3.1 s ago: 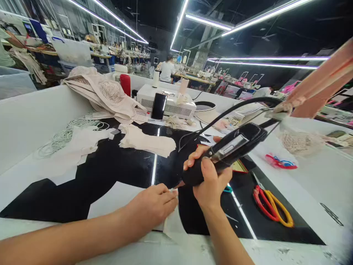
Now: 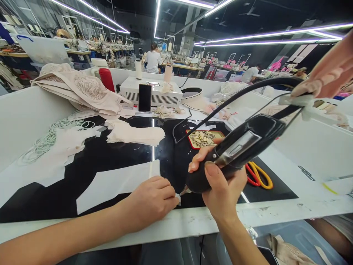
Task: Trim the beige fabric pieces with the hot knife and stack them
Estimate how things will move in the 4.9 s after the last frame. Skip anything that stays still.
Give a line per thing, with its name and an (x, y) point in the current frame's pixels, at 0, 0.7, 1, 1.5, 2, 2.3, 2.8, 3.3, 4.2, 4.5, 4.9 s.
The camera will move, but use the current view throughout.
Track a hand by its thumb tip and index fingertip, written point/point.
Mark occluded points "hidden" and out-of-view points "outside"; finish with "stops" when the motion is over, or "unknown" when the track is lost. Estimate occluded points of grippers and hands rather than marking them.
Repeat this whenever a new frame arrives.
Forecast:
black hot knife: (234, 151) (236, 151) (236, 150) (238, 151) (234, 152) (244, 156) (237, 159) (237, 161) (209, 149) (222, 152) (220, 154)
left hand: (176, 198)/(177, 202) (177, 194)/(177, 198) (177, 195)/(176, 200) (178, 196)/(175, 200) (178, 198)/(176, 200) (176, 197)/(175, 200) (170, 195)/(170, 198) (160, 194)/(159, 198) (158, 190)/(152, 200) stops
right hand: (203, 160)/(215, 144) (199, 160)/(215, 143) (198, 160)/(213, 144) (201, 159)/(216, 143) (198, 160)/(214, 145) (205, 165)/(219, 148) (201, 168)/(215, 150) (201, 166)/(213, 152) (180, 153)/(194, 140) (193, 156)/(206, 141) (192, 156)/(207, 142)

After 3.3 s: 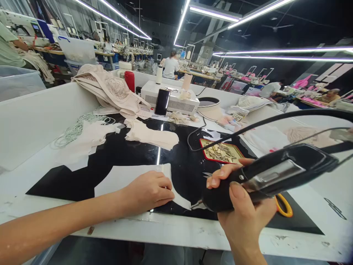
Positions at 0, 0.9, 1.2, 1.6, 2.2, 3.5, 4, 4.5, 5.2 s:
black hot knife: (268, 177) (238, 161) (253, 166) (250, 167) (246, 170) (252, 161) (237, 152) (219, 146) (204, 145)
beige fabric piece: (135, 178) (134, 178) (134, 178) (134, 177) (133, 178) (159, 181) (144, 198) (140, 195) (137, 195)
left hand: (173, 197)/(171, 200) (170, 193)/(163, 201) (170, 192)/(163, 201) (170, 193)/(164, 201) (171, 194)/(166, 200) (159, 189)/(162, 192) (169, 190)/(179, 179) (163, 196)/(167, 182) (160, 194)/(171, 178)
right hand: (228, 176)/(239, 164) (205, 160)/(220, 149) (219, 165)/(233, 153) (218, 165)/(233, 153) (213, 169)/(227, 157) (226, 157)/(238, 150) (214, 148)/(220, 147) (197, 144)/(205, 145) (182, 145)/(191, 143)

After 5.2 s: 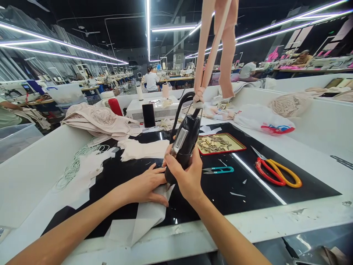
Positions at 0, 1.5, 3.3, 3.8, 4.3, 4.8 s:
black hot knife: (183, 147) (193, 149) hidden (207, 154) (212, 163) (217, 163)
beige fabric piece: (145, 215) (143, 215) hidden (161, 197) (149, 206) (148, 208)
left hand: (167, 207)/(174, 187) (166, 211)/(162, 195) unknown
right hand: (164, 154)/(173, 149) (173, 158)/(180, 150) unknown

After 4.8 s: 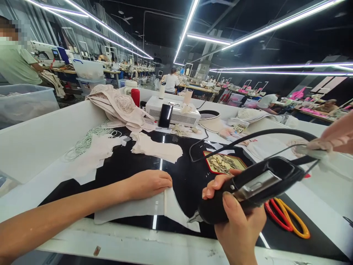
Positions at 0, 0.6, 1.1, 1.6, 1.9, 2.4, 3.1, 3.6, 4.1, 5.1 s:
black hot knife: (251, 188) (244, 186) (213, 151) (210, 154) (221, 158) (216, 158) (230, 161) (251, 185) (228, 167) (237, 172)
beige fabric piece: (148, 205) (147, 211) (146, 212) (146, 211) (145, 211) (144, 210) (145, 210) (154, 209) stops
left hand: (167, 188)/(172, 190) (163, 187)/(167, 192) (162, 188)/(165, 194) (162, 188)/(166, 193) (161, 189)/(167, 194) (160, 190)/(167, 196) (161, 190)/(169, 195) (169, 202)/(172, 204) (166, 202)/(172, 204) (164, 201)/(171, 204)
right hand: (221, 186)/(230, 174) (219, 184)/(230, 169) (193, 151)/(206, 145) (191, 152)/(204, 146) (199, 156)/(211, 150) (196, 156)/(209, 150) (204, 159)/(218, 153) (220, 182)/(230, 178) (203, 164)/(216, 159) (209, 169)/(222, 162)

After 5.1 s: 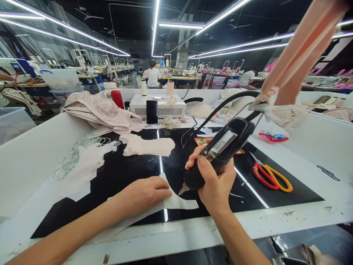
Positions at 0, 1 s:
black hot knife: (220, 152) (239, 162)
beige fabric piece: (156, 205) (140, 196)
left hand: (164, 195)/(172, 196) (173, 205)/(179, 207)
right hand: (195, 155)/(206, 146) (209, 164)/(221, 153)

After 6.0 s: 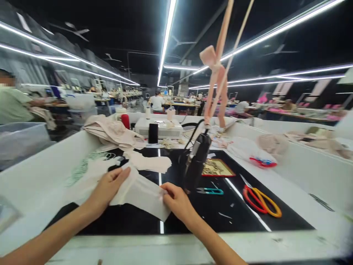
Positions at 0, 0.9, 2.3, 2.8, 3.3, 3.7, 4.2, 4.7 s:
beige fabric piece: (141, 193) (147, 164) (144, 165) stops
beige fabric piece: hidden hidden (84, 179) (118, 191) (131, 223) (135, 222) (132, 226) (149, 195)
right hand: (163, 197)/(155, 195) (163, 154)/(166, 153) (147, 233)/(136, 235) (145, 204)/(140, 200) (146, 215)/(149, 219) (145, 230)/(147, 227) (133, 259)/(145, 246) (159, 182)/(149, 178)

